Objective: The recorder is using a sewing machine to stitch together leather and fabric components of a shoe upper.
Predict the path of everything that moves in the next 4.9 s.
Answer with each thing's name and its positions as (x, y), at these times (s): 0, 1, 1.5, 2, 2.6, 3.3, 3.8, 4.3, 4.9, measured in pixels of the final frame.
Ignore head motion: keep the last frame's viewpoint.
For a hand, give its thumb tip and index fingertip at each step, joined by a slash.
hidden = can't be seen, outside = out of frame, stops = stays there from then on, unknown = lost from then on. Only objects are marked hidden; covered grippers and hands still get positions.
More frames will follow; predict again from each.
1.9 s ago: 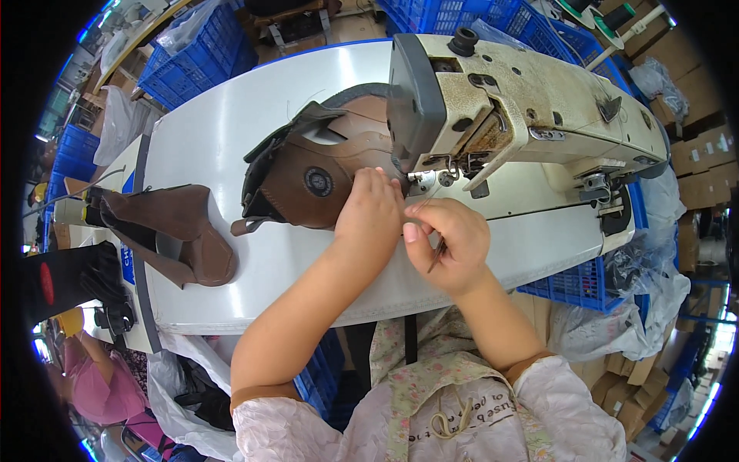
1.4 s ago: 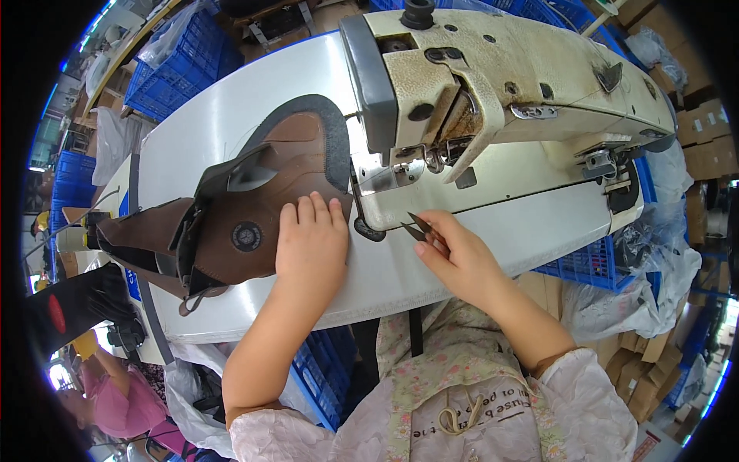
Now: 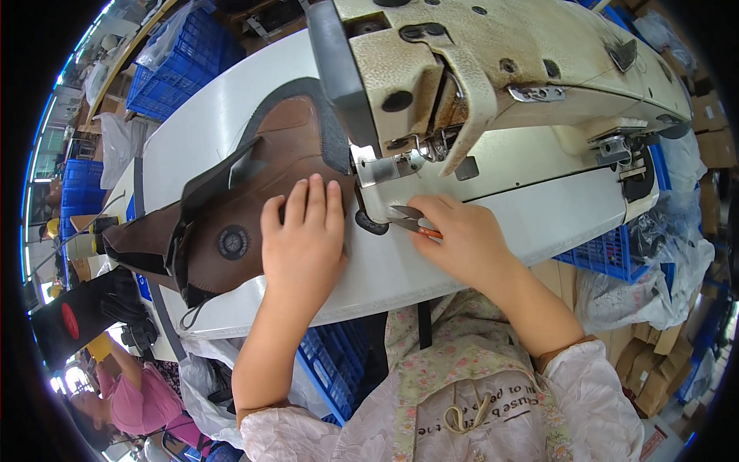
brown leather shoe upper with round badge and black toe trim: (254, 208) (318, 228) (326, 228) (326, 231) (328, 227) (328, 226) (332, 223) (334, 219) (332, 213)
orange thread snips: (416, 222) (463, 213) (444, 214) (440, 186) (442, 188) (444, 188) (445, 186) (444, 185) (450, 178)
left hand: (321, 241)/(330, 185) (403, 233)/(407, 195) (410, 228)/(409, 196) (412, 229)/(411, 195) (412, 226)/(411, 195) (412, 226)/(413, 195) (415, 225)/(414, 194) (415, 222)/(413, 193) (420, 222)/(415, 195)
right hand: (421, 233)/(415, 205) (466, 216)/(457, 191) (450, 200)/(431, 181) (453, 183)/(435, 169) (449, 178)/(434, 163) (450, 178)/(435, 164) (453, 182)/(443, 169) (455, 180)/(446, 168) (457, 169)/(445, 161)

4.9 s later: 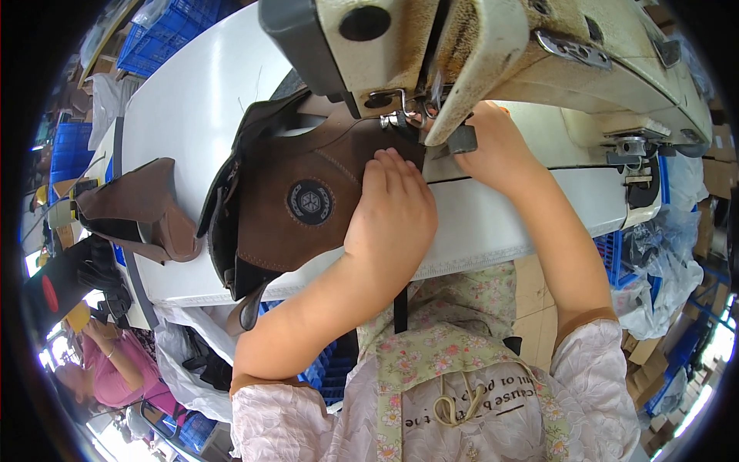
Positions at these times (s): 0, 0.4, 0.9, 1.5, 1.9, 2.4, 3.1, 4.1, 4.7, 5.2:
brown leather shoe upper with round badge and black toe trim: (306, 179) (300, 167) (290, 154) (278, 129) (271, 110) (274, 98) (277, 89) stops
orange thread snips: (442, 151) (444, 145) (446, 143) (445, 145) (442, 144) (440, 144) (441, 141) (438, 143) (436, 143) (600, 136)
left hand: (403, 196)/(401, 166) (398, 188)/(395, 159) (390, 192)/(391, 168) (376, 186)/(382, 159) (364, 175)/(371, 146) (355, 172)/(367, 138) (356, 164)/(366, 133) (372, 167)/(370, 133) stops
right hand: (451, 142)/(439, 132) (452, 138)/(447, 135) (455, 141)/(458, 141) (456, 136)/(414, 116) (450, 130)/(406, 115) (436, 128)/(410, 117) (455, 138)/(433, 120) (452, 140)/(450, 131) (451, 141)/(450, 131) unknown

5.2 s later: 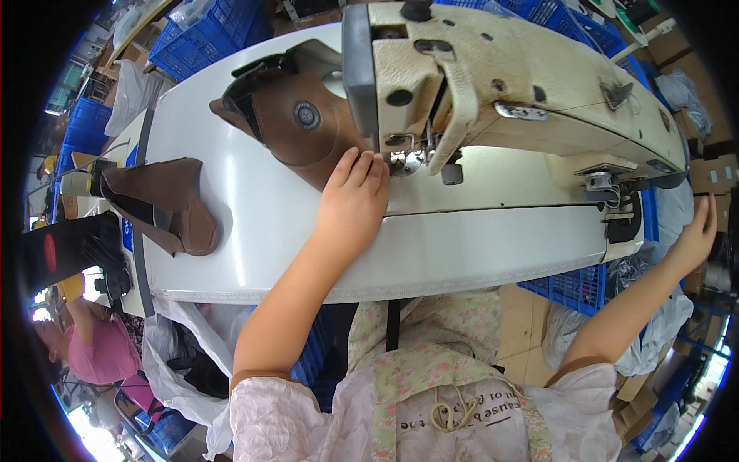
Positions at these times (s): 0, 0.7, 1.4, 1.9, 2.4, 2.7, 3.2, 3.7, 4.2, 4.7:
brown leather shoe upper with round badge and black toe trim: (306, 115) (313, 114) (311, 111) (316, 114) (264, 142) (245, 153) (244, 141) stops
orange thread snips: (578, 177) (688, 188) (431, 266) (402, 213) (443, 261) (392, 254) (339, 196) (328, 195) (329, 191) (357, 204)
left hand: (378, 193)/(382, 165) (374, 195)/(380, 166) (374, 185)/(385, 160) (387, 195)/(388, 175) (328, 190)/(332, 159) (297, 210)/(306, 170) (287, 203)/(300, 158) (290, 204)/(301, 160) (293, 202)/(303, 162) (290, 208)/(303, 164)
right hand: (703, 197)/(705, 191) (678, 174)/(676, 174) (407, 251)/(411, 198) (359, 200)/(410, 145) (423, 275)/(431, 251) (375, 228)/(369, 203) (336, 167)/(326, 172) (328, 163)/(319, 163) (328, 158)/(321, 158) (350, 170)/(340, 174)

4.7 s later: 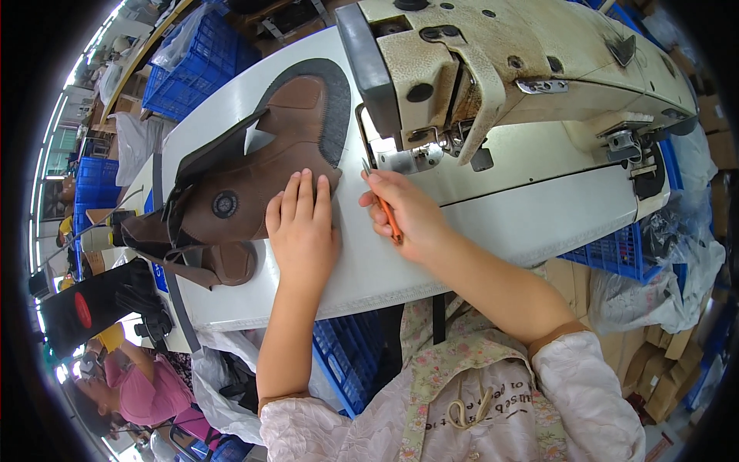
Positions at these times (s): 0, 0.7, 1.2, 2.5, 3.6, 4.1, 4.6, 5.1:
brown leather shoe upper with round badge and black toe trim: (256, 171) (202, 179) (269, 347) (304, 348) (308, 354) (294, 339) (268, 328) (251, 310)
orange thread snips: (385, 206) (399, 272) (262, 275) (437, 311) (430, 314) (485, 253) (426, 313) (385, 335)
left hand: (317, 222)/(322, 176) (121, 242)/(110, 221) (183, 381)/(163, 350) (351, 393)/(362, 380) (355, 401)/(363, 386) (222, 385)/(207, 364) (203, 378)/(193, 359) (187, 374)/(179, 356)
right hand: (371, 173)/(361, 178) (392, 303)/(364, 246) (318, 308)/(255, 336) (453, 346)/(430, 326) (447, 351)/(421, 336) (481, 332)/(468, 264) (442, 347)/(418, 330) (412, 357)/(406, 347)

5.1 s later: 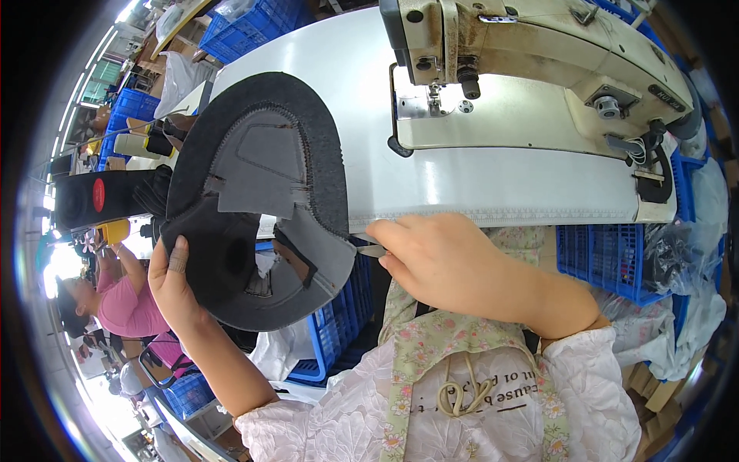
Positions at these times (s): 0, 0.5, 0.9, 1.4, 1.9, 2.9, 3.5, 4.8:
brown leather shoe upper with round badge and black toe trim: (260, 202) (251, 202) (215, 0) outside hidden hidden hidden hidden
brown leather shoe upper without toe trim: (177, 127) (177, 127) (177, 127) (177, 127) (207, 127) (224, 121) (275, 134) (355, 143)
orange thread snips: (372, 246) (400, 225) (454, 189) (456, 197) (451, 184) (638, 182) (613, 163) (613, 163)
curved black fabric strip: hidden hidden hidden hidden hidden (674, 175) (669, 166) (614, 219)
left hand: (180, 241)/(179, 226) (175, 239)/(176, 225) (147, 70)/(137, 71) (355, 10)/(352, 9) (211, 153)/(203, 150) (227, 172)/(232, 128) (266, 178)/(260, 133) (366, 221)/(354, 155)
right hand: (390, 260)/(386, 246) (413, 235)/(408, 224) (459, 197)/(435, 184) (464, 210)/(440, 200) (463, 197)/(439, 184) (632, 200)/(636, 185) (657, 168)/(665, 165) (594, 226)/(600, 206)

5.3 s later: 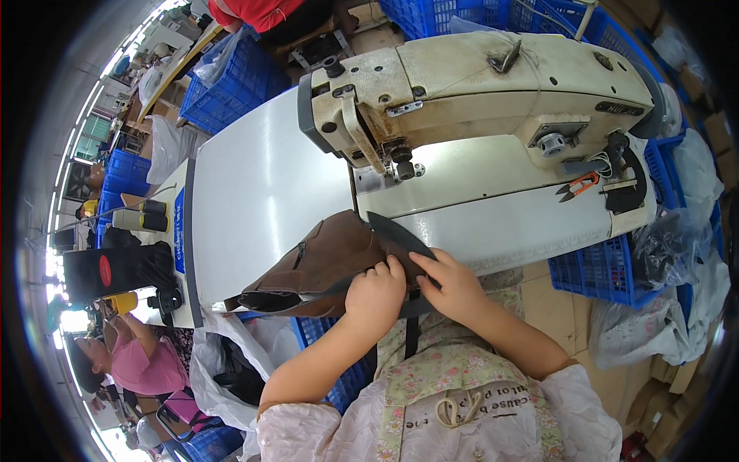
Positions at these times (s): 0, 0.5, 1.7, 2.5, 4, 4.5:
brown leather shoe upper without toe trim: (323, 268) (333, 272) hidden (347, 252) (346, 245) (346, 237)
curved black fabric strip: (413, 245) (404, 251) (386, 261) (482, 249) (455, 246) (439, 230)
left hand: (395, 285)/(388, 255) (340, 288)/(345, 235) unknown
right hand: (423, 279)/(416, 254) (414, 290)/(406, 261) (375, 242)/(356, 229) (469, 250)/(452, 224) (442, 265)/(438, 236) (443, 251)/(441, 220)

